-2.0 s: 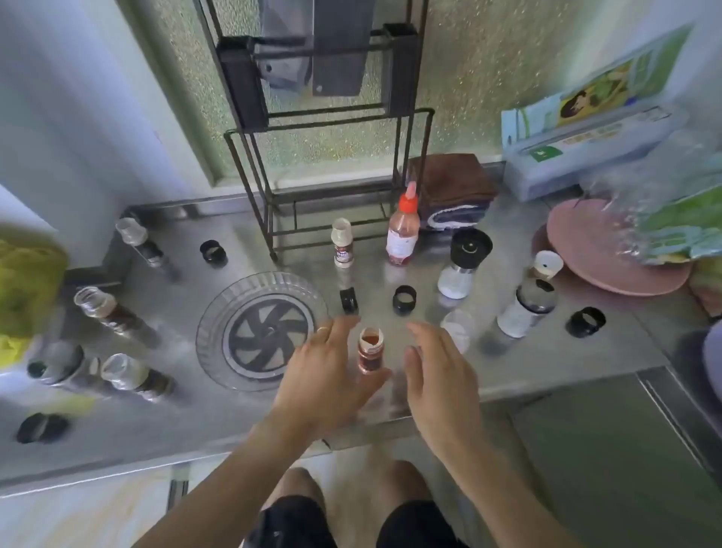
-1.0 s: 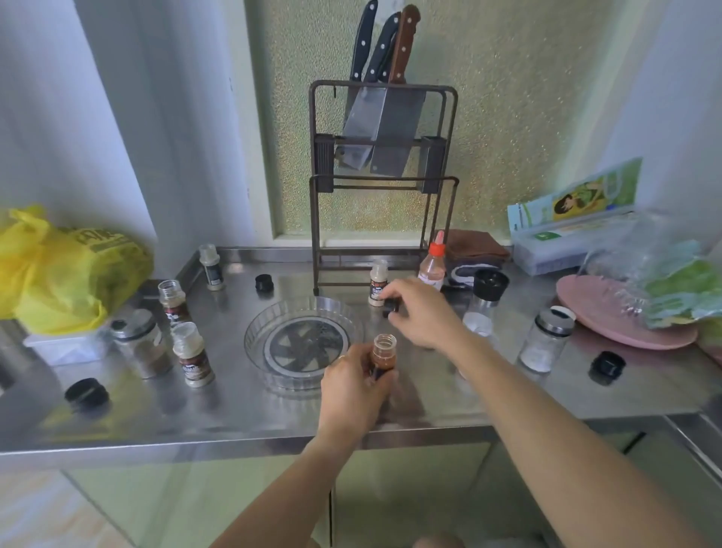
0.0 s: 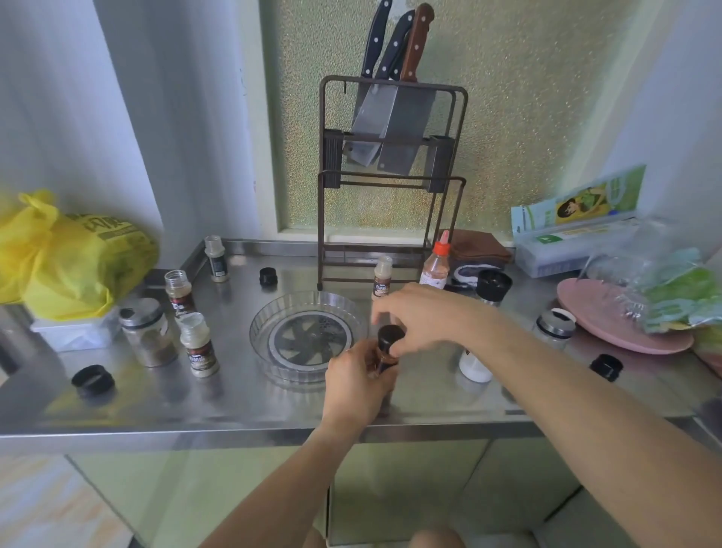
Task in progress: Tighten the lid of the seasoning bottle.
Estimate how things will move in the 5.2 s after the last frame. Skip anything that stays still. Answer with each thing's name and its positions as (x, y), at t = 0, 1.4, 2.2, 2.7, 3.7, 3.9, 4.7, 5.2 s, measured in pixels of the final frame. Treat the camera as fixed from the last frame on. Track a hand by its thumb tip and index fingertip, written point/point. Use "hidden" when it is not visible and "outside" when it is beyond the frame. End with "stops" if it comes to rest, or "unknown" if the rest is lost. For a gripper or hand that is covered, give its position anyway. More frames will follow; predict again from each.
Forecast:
orange spice bottle: (385, 359) (383, 361) (395, 346) stops
black screw cap: (390, 337) (390, 336) (400, 318) stops
beige bottle cap: (562, 318) (562, 318) (562, 318) (562, 318) (492, 315) (490, 335) (485, 336) (483, 340)
left hand: (398, 368)/(384, 360) (395, 373)/(387, 360) (479, 378)/(476, 331) (509, 367)/(471, 331) (493, 373)/(470, 343) (489, 380)/(474, 349) stops
right hand: (383, 352)/(384, 327) (378, 341)/(396, 326) (474, 349)/(495, 335) (589, 312)/(578, 301) (487, 330)/(491, 304) (493, 351)/(479, 320) (488, 351)/(489, 332) (474, 340)/(508, 331)

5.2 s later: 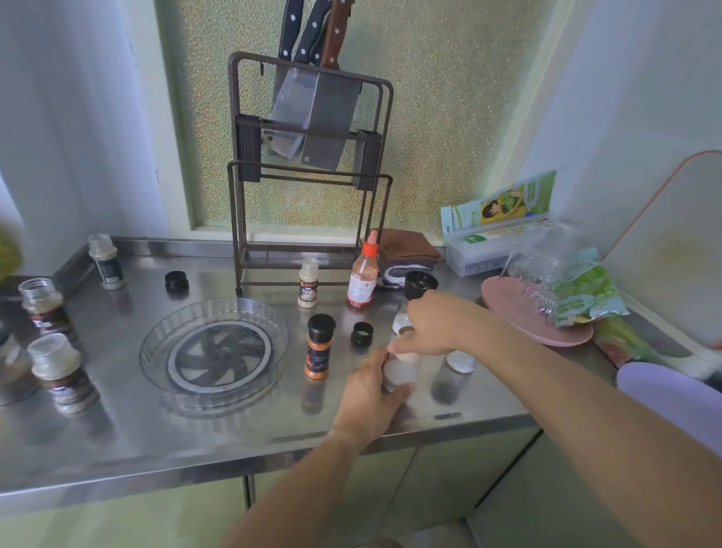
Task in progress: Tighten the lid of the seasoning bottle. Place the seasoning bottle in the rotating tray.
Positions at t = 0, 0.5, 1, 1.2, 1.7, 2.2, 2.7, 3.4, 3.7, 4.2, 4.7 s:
clear bottle of white seasoning: (399, 371) (399, 371) (398, 372) (400, 373) (404, 372) (407, 352) stops
beige bottle cap: (405, 348) (404, 347) (406, 340) (405, 338) (412, 345) (415, 325) stops
cream spice bottle with dark label: (308, 286) (308, 286) (308, 286) (308, 286) (308, 286) (308, 286) (308, 286) (309, 284) (309, 284) (308, 270) (292, 273)
black screw cap: (526, 362) (526, 362) (526, 362) (526, 362) (526, 362) (526, 362) (525, 362) (495, 245) (371, 238) (342, 241) (304, 245)
left hand: (411, 385)/(397, 356) (410, 385)/(399, 355) (411, 385)/(398, 355) (410, 386)/(400, 357) (400, 401)/(392, 357) (363, 374)/(373, 346) (357, 363)/(363, 322) (345, 242)/(344, 216) (315, 275)/(297, 252) (318, 271)/(302, 253) (307, 280)/(300, 252)
right hand: (397, 348)/(430, 337) (390, 342)/(429, 344) (396, 346)/(424, 338) (401, 341)/(418, 342) (392, 366)/(419, 350) (400, 358)/(419, 345) (521, 368)/(539, 341) (478, 254)/(487, 234) (358, 245)/(359, 223) (330, 246)/(345, 235) (310, 262)/(291, 229)

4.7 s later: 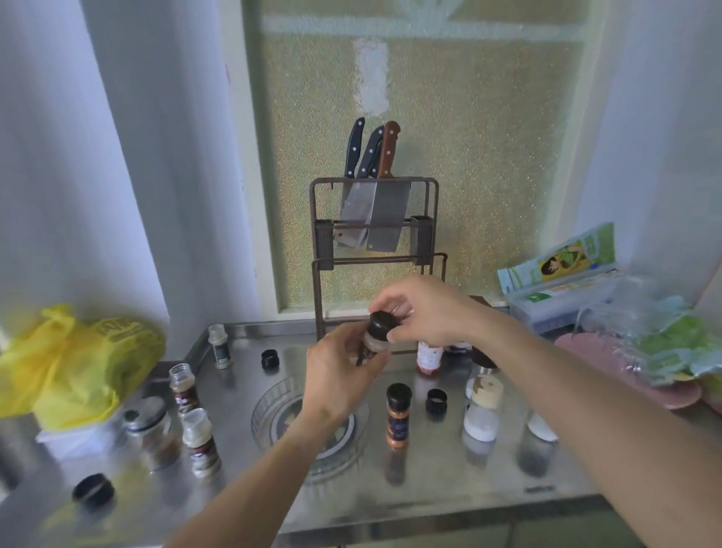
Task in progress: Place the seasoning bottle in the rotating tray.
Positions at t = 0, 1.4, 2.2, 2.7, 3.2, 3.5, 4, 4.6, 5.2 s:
cream spice bottle with dark label: (372, 348) (369, 416) (447, 437) stops
black screw cap: (382, 324) (379, 396) (453, 410) stops
tan spice bottle with dark label: (201, 446) (201, 446) (201, 446) (201, 446) (201, 446) (201, 446) (201, 446) (198, 437) (231, 426)
black screw cap: (437, 400) (437, 400) (437, 400) (437, 400) (424, 366) (417, 345) (237, 341) (191, 408) (232, 409)
left hand: (387, 354)/(379, 331) (383, 430)/(372, 400) (444, 452)/(450, 429) (402, 358)/(406, 351) (416, 370)/(420, 391) (397, 338)/(400, 347) (197, 345)/(214, 329) (212, 443)/(194, 434) (246, 430)/(233, 409)
right hand: (389, 339)/(371, 313) (375, 413)/(402, 401) (447, 420)/(449, 400) (449, 350)/(448, 356) (435, 403)/(432, 389) (413, 361)/(422, 350) (222, 366)/(222, 342) (190, 425)/(189, 402) (208, 412)/(251, 392)

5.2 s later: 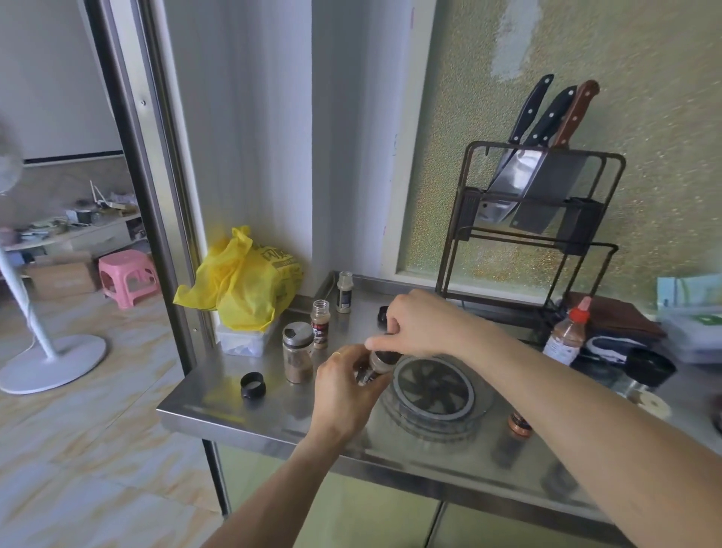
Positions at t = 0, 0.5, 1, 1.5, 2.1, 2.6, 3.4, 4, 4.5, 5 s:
tan spice bottle with dark label: (376, 367) (429, 368) (470, 357) (501, 339) (556, 386) stops
black screw cap: (387, 353) (445, 353) (492, 343) (525, 320) (560, 358) (568, 364) stops
spice bottle with dark blue label: (344, 294) (344, 294) (344, 294) (344, 294) (344, 294) (344, 294) (344, 284) (398, 286) (437, 337) (465, 362)
black screw cap: (382, 314) (382, 314) (382, 314) (382, 314) (382, 314) (382, 314) (377, 314) (418, 243) (453, 310) (482, 342)
left hand: (392, 375)/(382, 353) (442, 380)/(440, 359) (488, 373)/(482, 349) (521, 356)/(515, 336) (535, 364)/(551, 363) (482, 304)/(481, 318) (354, 294)/(336, 290) (407, 291)/(397, 288) (455, 347)/(442, 338) (476, 376)/(469, 361)
right hand: (369, 349)/(402, 342) (420, 350)/(442, 342) (470, 334)/(493, 334) (516, 342)/(517, 328) (565, 365)/(563, 352) (528, 321)/(535, 309) (381, 314)/(377, 306) (404, 248)/(420, 236) (455, 324)/(441, 306) (459, 341)/(493, 347)

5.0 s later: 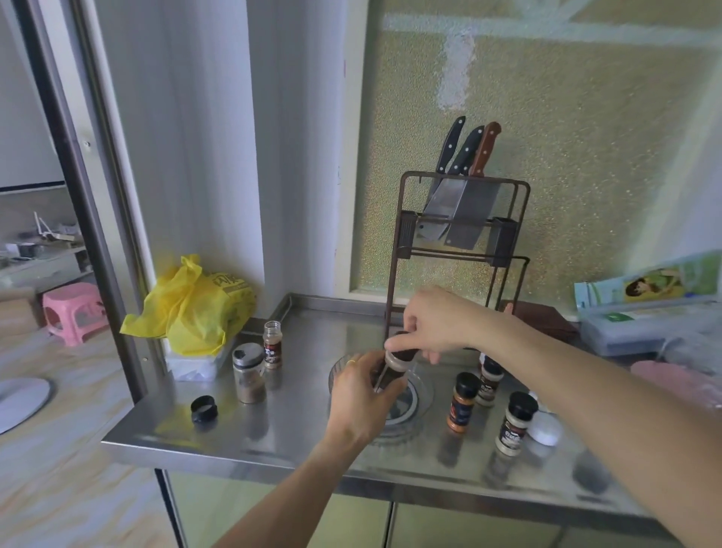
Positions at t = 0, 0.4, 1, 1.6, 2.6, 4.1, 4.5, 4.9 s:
spice bottle with dark blue label: (394, 366) (395, 372) (399, 371) (397, 364) (450, 355) (454, 374) stops
black screw cap: (404, 347) (406, 351) (407, 339) (409, 342) (454, 332) hidden hidden hidden
black screw cap: (204, 409) (204, 409) (204, 409) (204, 409) (204, 409) (197, 390) (264, 285) (274, 315)
left hand: (403, 378)/(398, 365) (407, 386)/(402, 372) (404, 374)/(410, 366) (404, 373)/(408, 359) (422, 364)/(415, 342) (207, 393)/(202, 379) (272, 298)/(258, 283) (277, 347)/(270, 332)
right hand: (385, 347)/(416, 351) (397, 357)/(402, 347) (420, 348)/(393, 331) (405, 348)/(407, 340) (458, 340)/(456, 333) (265, 319)/(270, 301) (269, 283)/(265, 291) (279, 323)/(267, 309)

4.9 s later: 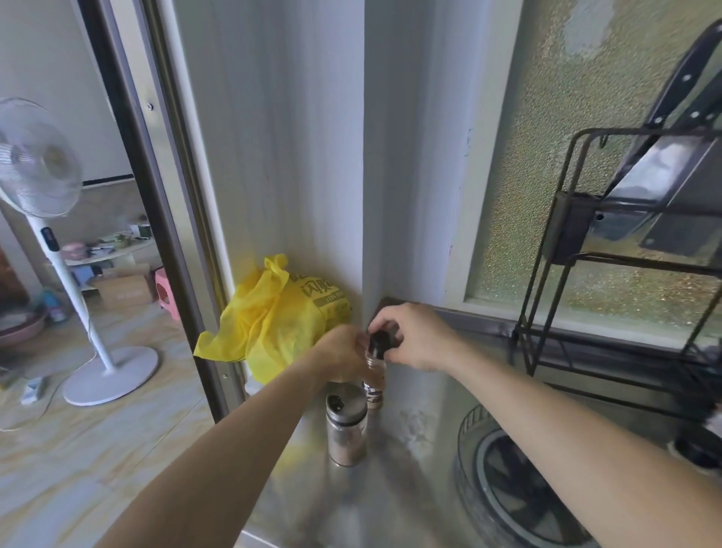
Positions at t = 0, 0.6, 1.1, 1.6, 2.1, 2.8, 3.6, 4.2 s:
spice bottle with dark red label: (375, 379) (449, 363) (567, 461) (606, 505) (573, 504) (423, 511) (434, 521) (434, 521)
black screw cap: (379, 342) (459, 323) (611, 433) (667, 459) (629, 463) (444, 486) stops
steel-lidded glass jar of brown spice: (346, 426) (346, 426) (346, 426) (346, 426) (346, 426) (346, 426) (364, 412) (509, 412)
left hand: (382, 389)/(370, 361) (467, 368)/(449, 359) (621, 474)/(600, 443) (682, 522)/(659, 488) (642, 528)/(625, 500) (440, 528)/(445, 507) (388, 427)/(354, 383) (530, 425)/(507, 382)
right hand: (385, 355)/(370, 334) (451, 342)/(440, 305) (571, 423)/(597, 395) (639, 484)/(651, 439) (605, 505)/(587, 437) (423, 498)/(434, 449) (447, 528)/(472, 448) outside

